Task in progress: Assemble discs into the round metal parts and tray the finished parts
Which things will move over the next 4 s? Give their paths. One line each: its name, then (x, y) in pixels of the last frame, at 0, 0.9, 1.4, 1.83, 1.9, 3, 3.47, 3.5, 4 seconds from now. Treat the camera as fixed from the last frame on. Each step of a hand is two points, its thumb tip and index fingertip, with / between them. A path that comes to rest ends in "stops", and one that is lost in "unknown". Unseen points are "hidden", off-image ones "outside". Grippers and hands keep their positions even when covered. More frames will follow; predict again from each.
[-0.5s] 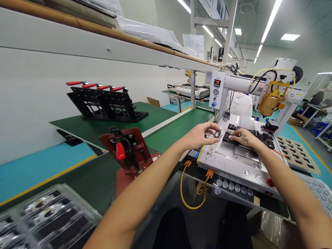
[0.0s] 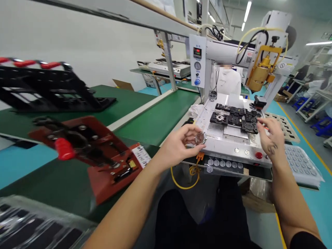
round metal watch case: (200, 138) (206, 177) (205, 177) (207, 179) (207, 180) (206, 190) (206, 192) (206, 192) (203, 193)
small silver disc: hidden hidden hidden (226, 178) (225, 179) (225, 187) stops
left hand: (205, 148)/(201, 133) (208, 185)/(207, 176) (208, 184)/(207, 175) (212, 190)/(209, 175) (211, 191)/(208, 175) (213, 202)/(211, 181) (213, 205)/(211, 183) (213, 205)/(210, 183) (212, 204)/(209, 186)
right hand: (256, 125)/(254, 122) (213, 172)/(208, 168) (214, 186)/(211, 187) (225, 175)/(224, 174) (223, 176)/(223, 175) (226, 181)/(229, 186) (227, 182)/(230, 189) stops

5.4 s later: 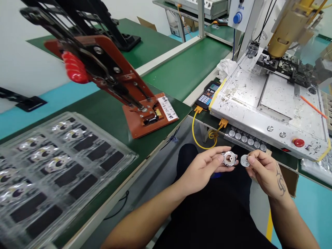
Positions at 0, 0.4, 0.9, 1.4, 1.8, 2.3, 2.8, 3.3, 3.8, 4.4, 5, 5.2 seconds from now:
round metal watch case: (229, 158) (230, 159) (230, 160) (230, 161) (231, 161) (227, 157) (222, 151) (220, 151) (207, 137) (171, 114) (163, 110) (153, 113)
round metal watch case: hidden hidden hidden hidden hidden hidden (150, 118) (150, 118) (150, 118) (150, 118) (143, 114) (117, 121)
small silver disc: (245, 160) (242, 161) (232, 162) (230, 161) (230, 162) (226, 157) (219, 155) (217, 154) (184, 159) (130, 124) (143, 112) (132, 116)
red toggle press lever: (75, 68) (75, 68) (75, 68) (75, 68) (75, 68) (75, 68) (75, 68) (75, 68) (66, 64) outside stops
left hand: (226, 156)/(232, 149) (228, 158)/(233, 149) (228, 159)/(233, 150) (227, 161)/(234, 152) (229, 162)/(235, 153) (226, 162)/(230, 144) (222, 156)/(221, 150) (221, 153)/(219, 152) (131, 89)/(136, 99) outside (149, 120)/(148, 116) (126, 126)/(126, 120)
right hand: (248, 157)/(249, 164) (245, 158)/(247, 166) (236, 159)/(238, 165) (234, 158)/(237, 165) (234, 159)/(238, 165) (230, 159)/(228, 156) (222, 153)/(222, 150) (220, 156)/(221, 142) (209, 145)/(201, 131) (170, 121)/(167, 110) (161, 116)/(160, 109) (154, 118)/(149, 112)

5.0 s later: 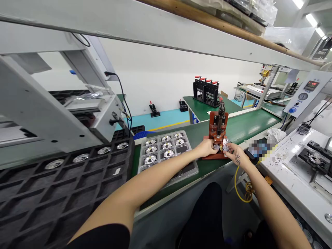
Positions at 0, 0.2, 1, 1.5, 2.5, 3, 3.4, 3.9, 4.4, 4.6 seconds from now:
round metal watch case: (226, 148) (219, 148) (216, 151) stops
round metal watch case: (216, 147) (207, 146) (189, 143) (199, 158) (139, 153) outside (44, 166) (6, 179) hidden hidden
round metal watch case: (169, 154) (169, 154) (169, 154) (169, 154) (169, 154) (169, 154) (169, 154) (167, 153) (244, 169) (267, 176)
small silver disc: (226, 148) (219, 148) (214, 148) hidden hidden hidden hidden hidden hidden hidden
red toggle press lever: (221, 100) (221, 100) (223, 94) (221, 127) stops
left hand: (217, 152)/(217, 149) (209, 151)/(208, 147) (190, 149)/(192, 141) (199, 165)/(204, 154) (152, 153)/(150, 152) (37, 165)/(27, 161) (85, 152)/(80, 150) (171, 156)/(163, 157) (241, 168)/(247, 171) (264, 175)/(272, 179)
right hand: (223, 151)/(223, 146) (218, 151)/(217, 146) (228, 87)/(218, 94) (225, 131)/(216, 129) (214, 186)/(212, 180) unknown

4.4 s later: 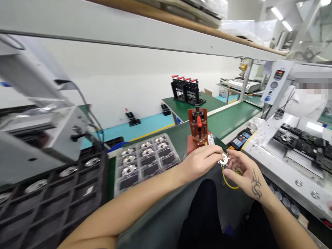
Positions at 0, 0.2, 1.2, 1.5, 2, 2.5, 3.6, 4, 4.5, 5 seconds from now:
round metal watch case: (286, 139) (286, 139) (285, 137) (287, 122) (275, 115) (268, 134) (280, 215) (281, 212) (287, 206) (275, 198)
round metal watch case: (223, 159) (244, 161) outside (303, 137) (287, 135) (306, 135) (306, 135) (306, 135) hidden hidden
small silver disc: hidden hidden hidden hidden hidden hidden (294, 213) (304, 221) (321, 234) (293, 210)
left hand: (219, 159)/(225, 160) (240, 160)/(247, 163) (283, 141)/(285, 137) (292, 129)/(289, 124) (281, 122)/(277, 114) (273, 142)/(270, 131) (279, 224)/(287, 219) (280, 221)/(288, 215) (286, 214)/(291, 204) (281, 205)/(277, 193)
right hand: (224, 170)/(226, 152) (238, 168)/(240, 157) (325, 155)/(329, 153) (293, 140)/(298, 138) (282, 138)/(283, 139) outside (294, 217)/(292, 206) (299, 238)/(293, 231) (323, 235)/(318, 224) (297, 207)/(295, 213)

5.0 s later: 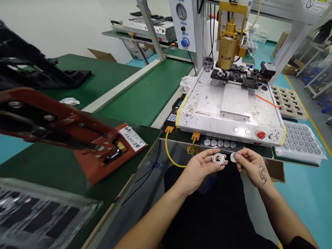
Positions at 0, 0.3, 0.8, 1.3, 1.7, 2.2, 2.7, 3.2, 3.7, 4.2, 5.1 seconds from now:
round metal watch case: (218, 159) (214, 162) (212, 165) (213, 166) (213, 167) (214, 169) (214, 169) (211, 167) (203, 164) (198, 167) (157, 186)
small silver disc: (234, 158) (231, 162) (226, 164) (215, 167) (214, 169) (214, 170) (214, 170) (211, 167) (202, 163) (197, 166) (156, 186)
left hand: (222, 164)/(220, 152) (214, 161)/(218, 153) (212, 165)/(218, 154) (214, 166)/(220, 155) (216, 167)/(222, 156) (216, 169)/(222, 157) (217, 170)/(222, 158) (213, 171)/(217, 153) (207, 163)/(209, 159) (205, 166)/(206, 162) (180, 168)/(183, 159)
right hand: (235, 155)/(236, 157) (233, 158)/(236, 164) (230, 161)/(233, 166) (221, 164)/(224, 169) (220, 164)/(224, 170) (220, 165)/(224, 170) (220, 166)/(224, 171) (217, 167)/(215, 164) (208, 162)/(210, 160) (204, 164)/(206, 163) (189, 171)/(175, 162)

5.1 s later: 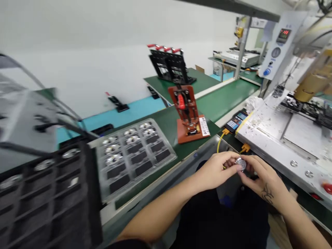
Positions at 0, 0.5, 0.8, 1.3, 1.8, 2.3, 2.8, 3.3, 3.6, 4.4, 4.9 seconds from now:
round metal watch case: (240, 165) (230, 142) (212, 131) (199, 128) (191, 129) stops
round metal watch case: (192, 131) (192, 131) (192, 131) (190, 129) (160, 129) (138, 135) (128, 141) (151, 147) (158, 150) (3, 170) (55, 173)
small silver disc: hidden hidden (185, 130) (188, 129) (156, 129) (133, 136) (122, 142) (153, 146) (163, 149) hidden hidden
small silver disc: (240, 165) (223, 146) (201, 133) (192, 128) (184, 130) (177, 130) (174, 131) hidden hidden hidden hidden
red toggle press lever: (181, 102) (179, 100) (171, 58) (174, 68) (174, 68) (174, 68) (169, 59) (182, 105) (184, 103) stops
left hand: (242, 163)/(242, 158) (198, 84)/(182, 99) (157, 40)/(164, 49) (194, 133)/(194, 130) (164, 134)/(164, 129) (142, 142)/(145, 135) (136, 147)/(141, 135) (161, 153)/(165, 140) (169, 155)/(174, 141) (37, 160)/(36, 163) (86, 159)/(83, 160)
right hand: (241, 171)/(237, 157) (228, 147)/(228, 137) (211, 136)/(211, 129) (198, 131)/(199, 127) (191, 133)/(188, 127) (190, 130)/(195, 128) (167, 38)/(157, 55) (178, 111)/(169, 106) (187, 126)/(182, 122) (200, 170)/(201, 163) (209, 175)/(211, 171)

